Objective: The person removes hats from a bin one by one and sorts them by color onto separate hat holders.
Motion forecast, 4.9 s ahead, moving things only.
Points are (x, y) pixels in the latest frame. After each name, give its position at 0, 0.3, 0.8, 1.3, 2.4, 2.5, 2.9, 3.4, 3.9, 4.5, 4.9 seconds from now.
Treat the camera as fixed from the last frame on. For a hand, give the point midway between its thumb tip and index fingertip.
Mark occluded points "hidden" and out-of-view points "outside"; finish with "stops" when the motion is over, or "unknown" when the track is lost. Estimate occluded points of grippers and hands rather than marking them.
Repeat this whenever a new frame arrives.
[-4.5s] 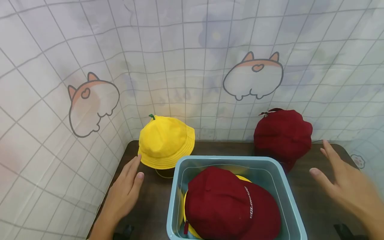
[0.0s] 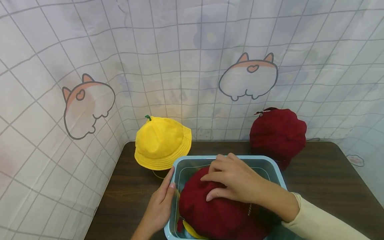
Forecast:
dark red baseball cap: (222, 208) (221, 204) (221, 195) (227, 174) (270, 119) (274, 115) (291, 96) (299, 97) (294, 110) (285, 121) (283, 127)
right hand: (203, 187) (204, 182) (214, 170) (231, 149) (286, 81) (291, 75) (309, 54) (316, 58) (303, 74) (289, 87) (285, 93)

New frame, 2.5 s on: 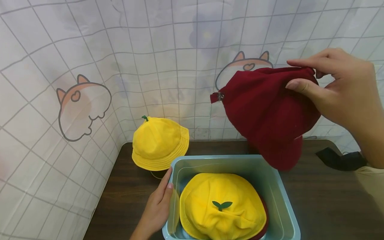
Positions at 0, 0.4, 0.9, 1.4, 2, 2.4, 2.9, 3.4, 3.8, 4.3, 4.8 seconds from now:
dark red baseball cap: (270, 113) (289, 93) (295, 95) (287, 109) (278, 119) (277, 125) (277, 131) (276, 136) (275, 139) (273, 141) (272, 141)
right hand: (287, 74) (305, 53) (311, 56) (299, 72) (286, 86) (282, 92) (280, 98) (280, 105) (279, 109) (278, 112) (276, 115)

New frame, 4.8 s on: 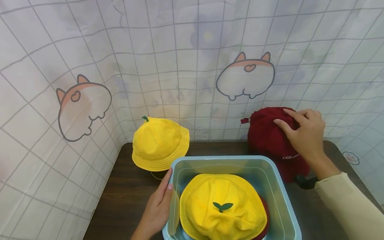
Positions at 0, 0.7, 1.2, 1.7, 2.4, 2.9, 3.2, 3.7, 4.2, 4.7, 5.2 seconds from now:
yellow bucket hat with green sprout: (223, 208) (223, 208) (223, 208) (223, 208) (223, 208) (223, 208) (223, 208) (223, 208) (221, 209) (223, 207) (228, 202)
right hand: (277, 115) (276, 118) (280, 118) (281, 110) (237, 149) (217, 185) (212, 198) (211, 207) (214, 206) (216, 200) (221, 181)

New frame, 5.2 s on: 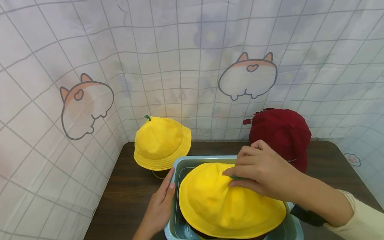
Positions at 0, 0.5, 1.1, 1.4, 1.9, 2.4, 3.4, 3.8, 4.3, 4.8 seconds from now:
yellow bucket hat with green sprout: (231, 201) (225, 183) (197, 138) (180, 119) (159, 107) (152, 121) (156, 140) (157, 142) (159, 142) (161, 140)
left hand: (175, 172) (175, 172) (173, 173) (175, 172) (175, 172) (175, 173) (175, 172) (175, 172) (175, 172) (153, 163)
right hand: (224, 180) (223, 154) (205, 105) (184, 86) (161, 78) (146, 94) (148, 114) (150, 116) (151, 113) (176, 98)

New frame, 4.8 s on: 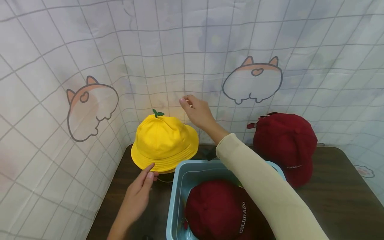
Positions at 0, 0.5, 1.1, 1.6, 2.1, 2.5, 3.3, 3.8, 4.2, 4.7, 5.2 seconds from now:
left hand: (156, 165) (131, 155) (134, 154) (135, 157) (138, 157) (134, 139) (143, 141) (144, 143) (144, 143) (132, 128) (148, 142)
right hand: (180, 101) (196, 122) (196, 137) (196, 139) (197, 140) (199, 149) (196, 154) (198, 153) (196, 154) (198, 135) (194, 147)

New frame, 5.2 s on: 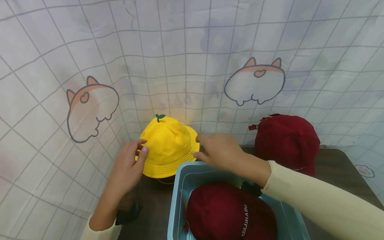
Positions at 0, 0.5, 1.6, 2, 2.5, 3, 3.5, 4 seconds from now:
dark red baseball cap: (229, 213) (229, 213) (217, 217) (217, 215) (223, 208) (233, 191) (271, 146) (308, 115)
left hand: (149, 144) (174, 170) (182, 180) stops
right hand: (195, 148) (192, 182) (201, 214) (205, 213) (219, 201) (243, 178) (293, 118) (331, 75)

